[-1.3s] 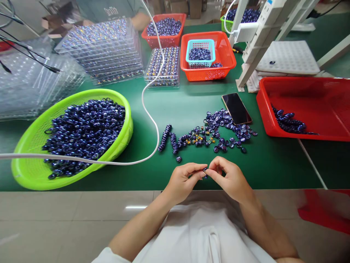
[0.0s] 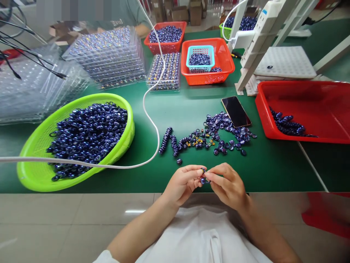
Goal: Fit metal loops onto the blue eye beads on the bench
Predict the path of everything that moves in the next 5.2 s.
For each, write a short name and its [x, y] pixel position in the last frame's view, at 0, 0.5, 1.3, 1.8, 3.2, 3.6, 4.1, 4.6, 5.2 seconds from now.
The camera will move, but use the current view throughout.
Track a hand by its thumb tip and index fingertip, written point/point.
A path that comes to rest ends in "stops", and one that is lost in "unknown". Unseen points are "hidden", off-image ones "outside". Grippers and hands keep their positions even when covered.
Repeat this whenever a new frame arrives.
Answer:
blue eye bead with metal loop: [203, 178] [205, 179] [204, 177] [205, 176] [209, 178] [208, 177] [200, 168] [197, 168] [204, 176]
blue bead cap: hidden hidden hidden hidden hidden hidden [216, 151] [213, 168] [206, 171]
left hand: [205, 172]/[206, 169] [205, 175]/[207, 170] [203, 177]/[208, 172] [204, 175]/[207, 171] [206, 178]/[212, 173] [206, 177]/[212, 173] [203, 167]/[203, 164] [200, 167]/[199, 164] [204, 174]/[205, 169]
right hand: [212, 180]/[205, 177] [213, 180]/[208, 178] [211, 176]/[207, 174] [211, 174]/[209, 175] [212, 175]/[211, 176] [212, 173]/[209, 175] [218, 154]/[215, 152] [217, 169]/[218, 171] [209, 176]/[208, 173]

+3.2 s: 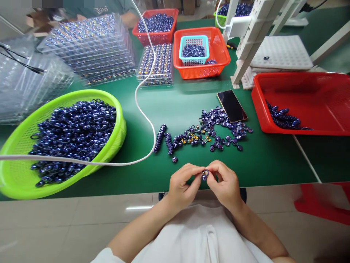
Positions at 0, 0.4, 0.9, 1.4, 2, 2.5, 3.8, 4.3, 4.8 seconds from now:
blue eye bead with metal loop: [205, 176] [204, 175] [196, 166] [193, 166] [199, 174] [203, 174] [203, 181] [204, 174] [202, 176]
blue bead cap: hidden hidden [212, 148] [209, 165] [202, 169] [204, 170] [204, 178] [204, 170] [204, 170]
left hand: [201, 176]/[208, 171] [201, 175]/[207, 171] [198, 165]/[199, 162] [195, 165]/[195, 162] [199, 172]/[200, 167] [197, 176]/[206, 168] [199, 179]/[204, 175] [199, 174]/[205, 168] [201, 171]/[201, 171]
right hand: [208, 172]/[206, 174] [208, 170]/[205, 173] [214, 150]/[211, 149] [213, 166]/[214, 168] [205, 173]/[203, 171] [206, 172]/[204, 170] [204, 178]/[201, 174] [206, 172]/[202, 169] [207, 173]/[203, 167]

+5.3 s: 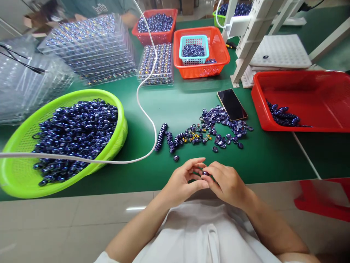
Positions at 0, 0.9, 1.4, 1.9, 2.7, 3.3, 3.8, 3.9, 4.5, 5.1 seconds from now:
blue eye bead with metal loop: [205, 174] [201, 177] [186, 185] hidden hidden hidden hidden hidden hidden hidden
pile of blue and gold beads: [195, 134] [195, 134] [195, 134] [195, 134] [194, 137] [201, 154] stops
blue eye bead with metal loop: hidden hidden hidden hidden hidden hidden hidden hidden [216, 158] [225, 159]
left hand: [209, 184]/[206, 161] [210, 184]/[210, 171] [184, 183]/[183, 171] [82, 141]/[67, 132] [187, 142]/[189, 136] [186, 152]/[194, 143] [168, 152]/[172, 144] [170, 156]/[174, 149] [184, 161]/[189, 155] [190, 166]/[197, 161]
right hand: [207, 176]/[202, 174] [204, 181]/[201, 178] [189, 185]/[182, 173] [203, 173]/[195, 164] [200, 144]/[194, 132] [204, 130]/[201, 125] [200, 126]/[198, 127] [198, 131]/[197, 132] [222, 160]/[218, 160] [227, 160]/[226, 156]

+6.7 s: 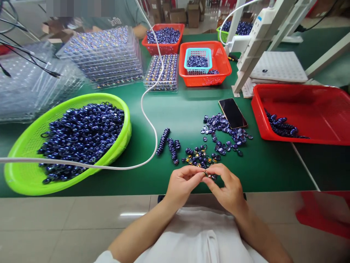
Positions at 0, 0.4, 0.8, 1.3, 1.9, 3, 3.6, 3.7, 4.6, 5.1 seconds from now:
blue eye bead with metal loop: [208, 175] [204, 181] [205, 181] [203, 181] [207, 182] [202, 184] [204, 175] stops
dark blue bead ring: hidden hidden hidden [174, 169] [173, 172] [198, 172] [203, 174] [202, 176] [203, 173] [202, 171]
left hand: [206, 174]/[206, 172] [200, 184]/[203, 183] [185, 173]/[188, 167] [175, 167]/[178, 168] [176, 171]/[180, 172] [201, 177]/[202, 168] [202, 178]/[208, 172] [201, 178]/[209, 173] [203, 178]/[205, 172] [204, 170]/[202, 169]
right hand: [206, 179]/[207, 173] [208, 183]/[205, 182] [210, 183]/[207, 183] [209, 182]/[206, 184] [212, 181]/[211, 184] [208, 183]/[205, 185] [208, 175]/[208, 179] [208, 176]/[209, 180] [204, 172]/[208, 175] [208, 181]/[207, 173]

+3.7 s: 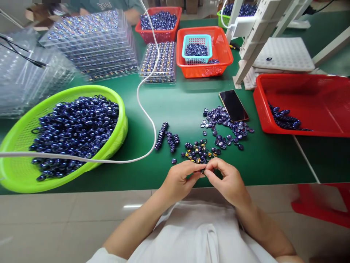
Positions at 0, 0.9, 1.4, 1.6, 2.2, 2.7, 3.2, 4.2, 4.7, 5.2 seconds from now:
dark blue bead ring: [202, 170] [203, 167] [202, 166] [202, 165] [202, 167] [206, 164] [204, 164] [204, 169] [208, 169] [207, 169]
left hand: [201, 173]/[209, 168] [203, 172]/[205, 167] [204, 165]/[201, 164] [204, 166]/[202, 164] [204, 169]/[203, 167] [209, 167]/[208, 163] [206, 166]/[205, 161] [205, 169]/[204, 168] [206, 170]/[206, 167] [205, 172]/[207, 167]
right hand: [208, 170]/[209, 174] [204, 166]/[208, 170] [208, 175]/[207, 168] [209, 171]/[208, 169] [209, 175]/[203, 174] [210, 169]/[210, 168] [208, 169]/[206, 167] [215, 175]/[208, 171] [215, 174]/[211, 171] [213, 174]/[208, 171]

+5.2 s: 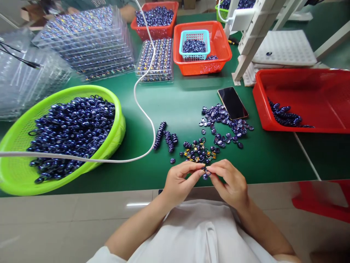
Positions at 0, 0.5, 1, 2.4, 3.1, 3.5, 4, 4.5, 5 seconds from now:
blue eye bead with metal loop: [206, 175] [204, 175] [207, 176] [203, 171] [203, 169] [197, 166] [200, 169] [202, 170] [205, 170]
blue bead cap: hidden hidden hidden [237, 150] [209, 164] [204, 167] stops
left hand: [203, 171]/[206, 167] [202, 172]/[207, 169] [203, 174]/[206, 170] [202, 168]/[203, 166] [204, 167]/[204, 162] [200, 163]/[199, 160] [201, 166]/[200, 161] [200, 167]/[201, 162] [201, 171]/[204, 164]
right hand: [212, 174]/[206, 170] [211, 173]/[206, 170] [210, 172]/[207, 173] [239, 153]/[238, 150] [212, 167]/[210, 161] [209, 171]/[206, 168] [206, 168]/[203, 165] stops

